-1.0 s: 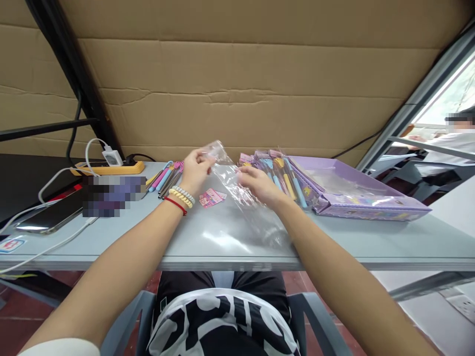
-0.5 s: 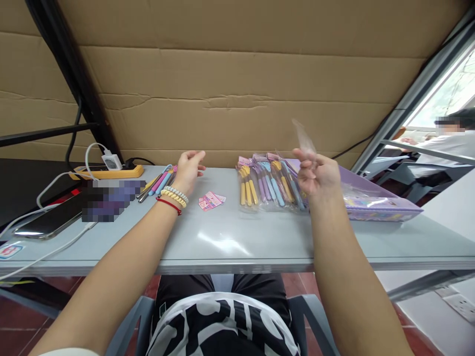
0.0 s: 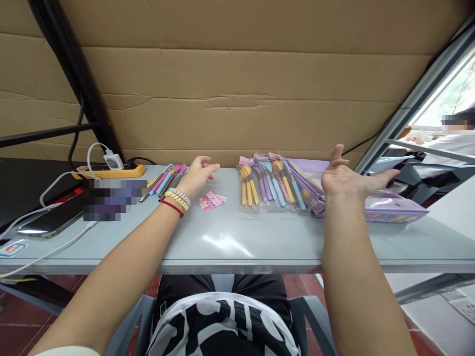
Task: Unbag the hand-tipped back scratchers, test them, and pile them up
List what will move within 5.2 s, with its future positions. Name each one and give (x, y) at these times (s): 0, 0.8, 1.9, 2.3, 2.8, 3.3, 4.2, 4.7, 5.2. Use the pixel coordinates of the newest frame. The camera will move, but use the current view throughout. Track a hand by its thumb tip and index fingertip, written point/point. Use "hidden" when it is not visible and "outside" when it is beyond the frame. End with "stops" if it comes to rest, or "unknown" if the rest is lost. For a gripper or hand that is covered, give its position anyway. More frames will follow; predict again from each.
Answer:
yellow hand-tipped telescopic back scratcher: (252, 185) (252, 185) (207, 164) (210, 165) (216, 164) (263, 148) (267, 155) (257, 168) (254, 170)
clear plastic sleeve: (252, 187) (252, 187) (198, 159) (202, 161) (202, 161) (186, 150) (262, 220) stops
yellow handle grip: (255, 194) (255, 194) (226, 175) (228, 175) (238, 168) (278, 154) (255, 171) (238, 179) (239, 176)
pink label card: hidden hidden (165, 141) (170, 142) (160, 151) (134, 152) hidden hidden hidden
left hand: (218, 165)/(212, 161) (228, 195)/(227, 191) (215, 154)/(214, 164) (221, 157)/(218, 166) (178, 147)/(182, 153) (156, 152)/(157, 155) (236, 166)/(238, 168) (241, 188)/(241, 191) (241, 179)/(234, 188)
right hand: (393, 166)/(363, 149) (251, 184)/(255, 191) (237, 190)/(237, 192) (234, 183)/(237, 187) (246, 170)/(249, 175) (294, 156)/(295, 159) (244, 174)/(244, 179) (244, 168)/(246, 189) (254, 164)/(254, 168)

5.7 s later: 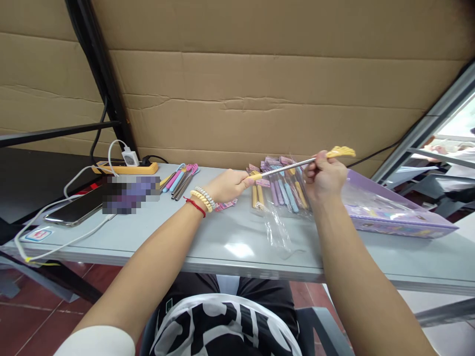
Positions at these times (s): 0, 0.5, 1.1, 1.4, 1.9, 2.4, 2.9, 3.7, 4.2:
yellow hand-tipped telescopic back scratcher: (293, 165) (304, 161) (314, 170) (322, 172) (321, 166) (320, 169) (331, 169) (357, 172) (359, 181)
yellow handle grip: (252, 179) (258, 182) (260, 193) (262, 194) (262, 195) (262, 196) (267, 191) (271, 191) (267, 209)
left hand: (257, 178)/(245, 192) (260, 184)/(261, 189) (273, 204)/(262, 206) (273, 203)/(260, 204) (278, 215)/(265, 204) (275, 210)/(265, 201) (280, 210)/(266, 196) (287, 207)/(266, 204) (268, 230)/(258, 214)
right hand: (314, 145)/(316, 161) (281, 157)/(279, 173) (266, 173)/(287, 186) (270, 172)/(291, 188) (270, 171)/(291, 185) (269, 174)/(291, 188) (277, 171)/(301, 187) (291, 164)/(319, 184) (289, 194)/(323, 201)

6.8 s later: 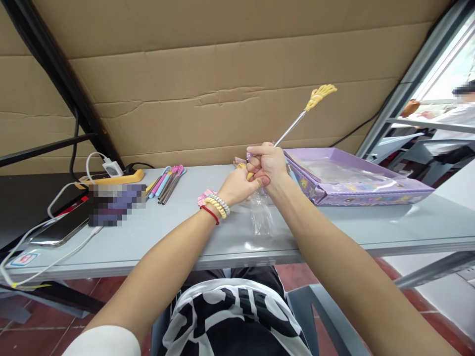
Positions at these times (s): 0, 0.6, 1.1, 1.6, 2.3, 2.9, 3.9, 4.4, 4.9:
yellow hand-tipped telescopic back scratcher: (286, 133) (293, 132) (287, 134) (303, 133) (292, 146) (280, 129) (351, 143) (318, 98) (296, 94)
yellow handle grip: (249, 175) (247, 174) (244, 178) (243, 177) (231, 177) hidden (233, 176) (161, 155) hidden
left hand: (270, 179)/(255, 186) (275, 176)/(243, 185) (270, 181)/(249, 188) (272, 181)/(243, 185) (261, 171)/(235, 183) (252, 170)/(243, 182) (252, 175)/(234, 187) (169, 163)/(166, 160) (166, 175)/(159, 179)
right hand: (247, 149)/(270, 153) (258, 143)/(280, 150) (246, 152)/(270, 158) (270, 135)/(285, 151) (285, 131)/(289, 152) (250, 144)/(264, 161) (314, 128)/(314, 151) (256, 146)/(273, 158) (243, 156)/(260, 165)

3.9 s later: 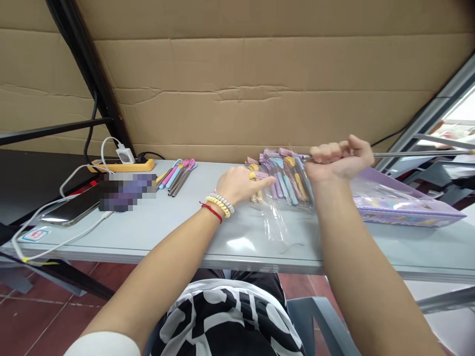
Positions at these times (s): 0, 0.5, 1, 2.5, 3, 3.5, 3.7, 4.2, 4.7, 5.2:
yellow hand-tipped telescopic back scratcher: (393, 154) (367, 101) (342, 94) (259, 164) (251, 165) (195, 158) (178, 166) (182, 171) (178, 179) (178, 179)
yellow handle grip: (253, 176) (175, 147) hidden (165, 177) stops
left hand: (268, 177)/(247, 188) (181, 156)/(178, 153) (176, 168)/(169, 170) (229, 162)/(210, 177) (240, 167)/(233, 173) (200, 159)/(200, 158) (186, 165)/(180, 165) (186, 171)/(177, 169) (241, 182)/(239, 185) (239, 188)/(237, 190)
right hand: (344, 134)/(340, 159) (278, 148)/(293, 162) (262, 157)/(279, 167) (303, 137)/(303, 153) (273, 148)/(270, 166) (264, 150)/(261, 162) (258, 155)/(257, 165) (248, 165)/(252, 174) (247, 181)/(249, 183) (256, 182)/(268, 186)

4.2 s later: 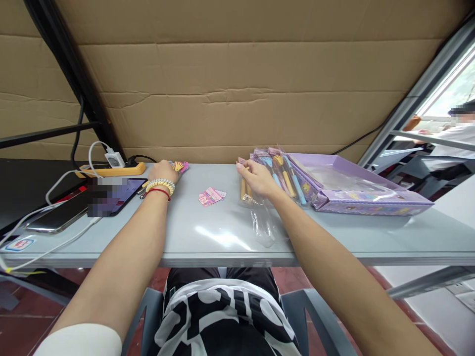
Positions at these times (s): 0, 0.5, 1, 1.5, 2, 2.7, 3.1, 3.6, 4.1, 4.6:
clear plastic sleeve: (260, 214) (260, 214) (260, 214) (262, 214) (262, 215) (263, 214) (252, 228) (218, 225) (205, 229) (193, 209)
pink label card: (249, 175) (249, 175) (249, 175) (248, 175) (248, 175) (246, 175) (239, 178) (236, 183) (244, 166) (233, 177)
left hand: (177, 173)/(169, 171) (231, 182)/(230, 184) (229, 188)/(228, 190) (235, 183)/(230, 189) (234, 188)/(228, 187) (235, 191)/(230, 190) (241, 177)/(234, 186) (235, 184)/(231, 188) (230, 187)/(232, 183) (204, 155)/(206, 139)
right hand: (237, 165)/(241, 173) (236, 181)/(239, 183) (246, 182)/(258, 184) (245, 191)/(250, 194) (253, 179)/(252, 173) (250, 182)/(248, 182) (248, 171)/(238, 171) (241, 179)/(240, 183) (249, 164)/(252, 170) (241, 178)/(237, 177)

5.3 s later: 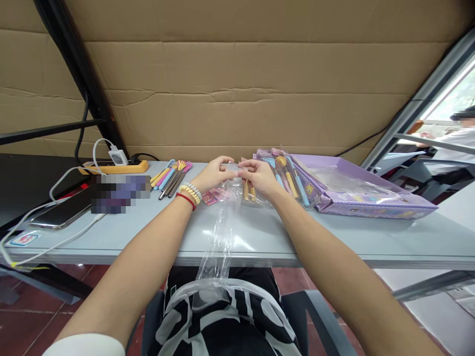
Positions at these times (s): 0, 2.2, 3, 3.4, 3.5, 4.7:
bagged yellow back scratcher: (252, 186) (252, 186) (252, 186) (250, 177) (250, 176) (211, 154)
left hand: (237, 175)/(236, 164) (213, 157)/(211, 157) (223, 168)/(223, 172) (231, 174)/(231, 179) (232, 172)/(231, 177) (220, 147)/(217, 155)
right hand: (235, 173)/(238, 169) (377, 144)/(428, 138) (253, 176)/(256, 177) (248, 183)/(253, 185) (249, 180)/(252, 185) (245, 173)/(239, 177)

